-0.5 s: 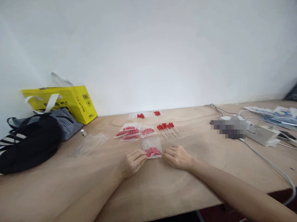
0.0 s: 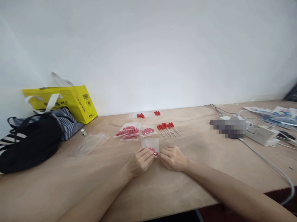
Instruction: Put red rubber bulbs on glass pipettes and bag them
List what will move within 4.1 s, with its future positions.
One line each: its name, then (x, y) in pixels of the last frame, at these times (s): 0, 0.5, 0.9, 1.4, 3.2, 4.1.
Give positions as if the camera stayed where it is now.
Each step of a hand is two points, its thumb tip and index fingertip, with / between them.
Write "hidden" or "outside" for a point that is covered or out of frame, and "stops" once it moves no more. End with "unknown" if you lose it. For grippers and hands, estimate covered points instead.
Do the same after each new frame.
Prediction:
clear zip bag of red-bulb pipettes: (150, 147) (153, 147) (150, 151) (146, 128) stops
empty clear zip bag: hidden hidden hidden hidden (152, 167) (157, 159)
left hand: (153, 158)/(155, 159) (142, 157)/(141, 160) (150, 153)/(145, 145) (146, 130)/(146, 128) (150, 160)/(153, 155) (161, 166)/(157, 153)
right hand: (160, 157)/(161, 160) (166, 154)/(166, 158) (164, 160)/(158, 161) (166, 152)/(163, 152) (154, 133)/(153, 134) (173, 129)/(174, 131)

